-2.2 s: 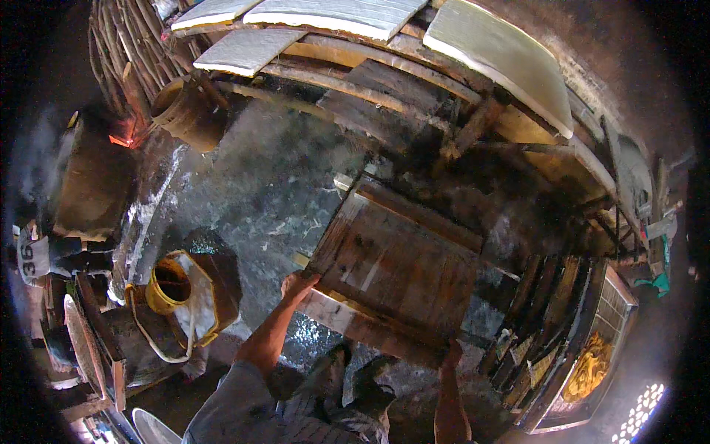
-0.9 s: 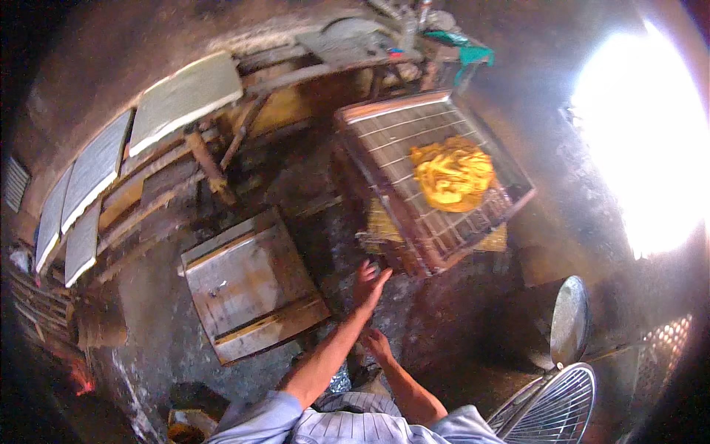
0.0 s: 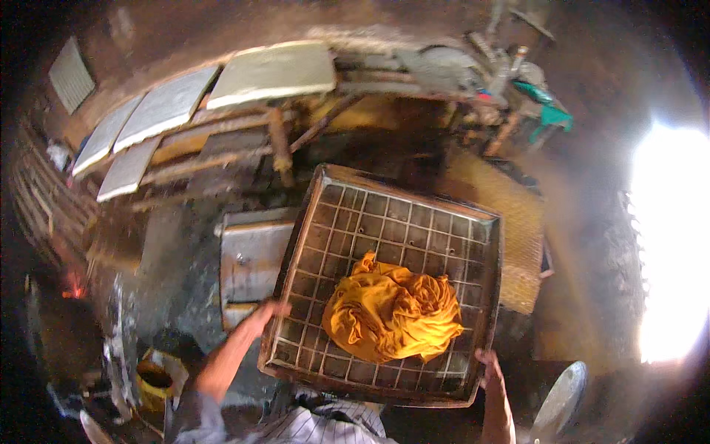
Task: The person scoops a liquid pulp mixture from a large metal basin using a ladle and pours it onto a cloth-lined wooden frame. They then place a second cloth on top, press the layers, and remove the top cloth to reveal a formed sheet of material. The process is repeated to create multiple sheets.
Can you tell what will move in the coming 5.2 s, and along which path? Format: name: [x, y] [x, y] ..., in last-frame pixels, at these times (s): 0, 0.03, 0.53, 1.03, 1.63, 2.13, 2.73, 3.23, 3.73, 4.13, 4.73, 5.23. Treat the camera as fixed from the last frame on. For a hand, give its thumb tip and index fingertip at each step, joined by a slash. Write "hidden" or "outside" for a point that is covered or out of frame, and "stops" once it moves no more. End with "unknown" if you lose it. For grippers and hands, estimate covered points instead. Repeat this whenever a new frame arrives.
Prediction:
wooden mold frame with grid: [386, 286] [378, 287] [372, 293] [372, 321] [371, 321] [365, 349] [372, 356] [373, 344] [319, 344] [297, 356] hidden hidden
yellow cloth: [392, 313] [384, 315] [388, 326] [388, 346] [382, 318] [376, 316] [377, 314] [383, 311] [387, 317] [399, 318] [576, 388] outside
left hand: [288, 306]/[289, 303] [290, 295]/[292, 294] [284, 305]/[281, 303] [282, 321]/[280, 320] [274, 387]/[276, 379] [273, 394]/[275, 391] [269, 390]/[271, 393] [274, 395]/[274, 391] [289, 410]/[274, 386] [298, 404]/[280, 381] outside outside
right hand: [482, 351]/[478, 344] [480, 344]/[479, 337] [481, 322]/[483, 314] [483, 330]/[485, 327] [481, 374]/[481, 366] [483, 378]/[473, 368] [479, 378]/[472, 370] [479, 370]/[476, 366] [397, 357]/[406, 318] [413, 349]/[430, 318] unknown

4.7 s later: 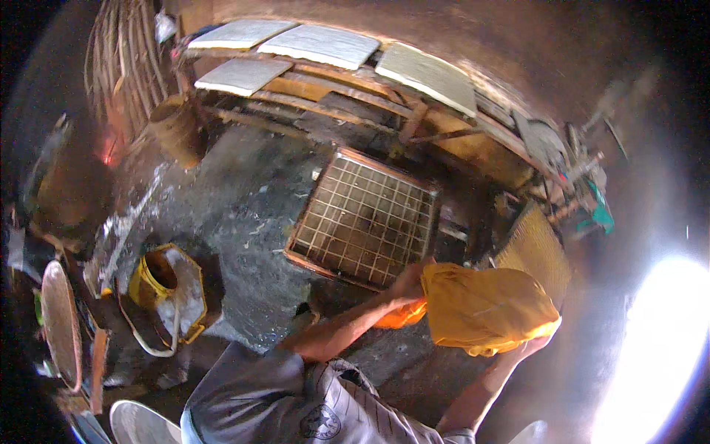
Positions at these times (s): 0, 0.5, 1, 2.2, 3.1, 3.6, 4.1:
yellow cloth: [483, 307] [397, 346] [361, 282] [305, 281] [318, 317] [355, 308] [389, 194]
left hand: [437, 286]/[440, 269] [341, 299]/[333, 289] [398, 316]/[410, 280] [110, 94]/[124, 82] [170, 234]/[171, 233] [125, 162]/[142, 152] [263, 49]/[270, 62]
right hand: [521, 317]/[536, 307] [515, 357]/[523, 349] [383, 322]/[421, 285] [535, 371]/[535, 365] [528, 381]/[522, 379] [611, 318]/[617, 299] [581, 181]/[582, 173]

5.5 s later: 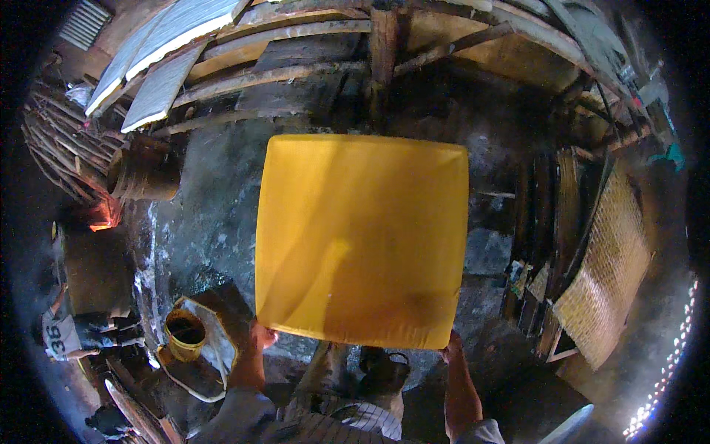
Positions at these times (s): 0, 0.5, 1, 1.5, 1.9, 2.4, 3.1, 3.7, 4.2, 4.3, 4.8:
large metal ladle: hidden hidden hidden outside outside outside [316, 443] outside outside outside [304, 405]
left hand: [262, 313]/[272, 315] [273, 317]/[278, 319] [296, 357]/[300, 351] [272, 354]/[275, 351] outside outside outside outside [203, 377]/[211, 363] [205, 397]/[211, 381] [234, 394]/[244, 386]
right hand: [446, 326]/[440, 329] [450, 354]/[447, 355] outside outside outside outside/[257, 442] [292, 435]/[291, 435] outside outside outside [266, 421]/[265, 421]

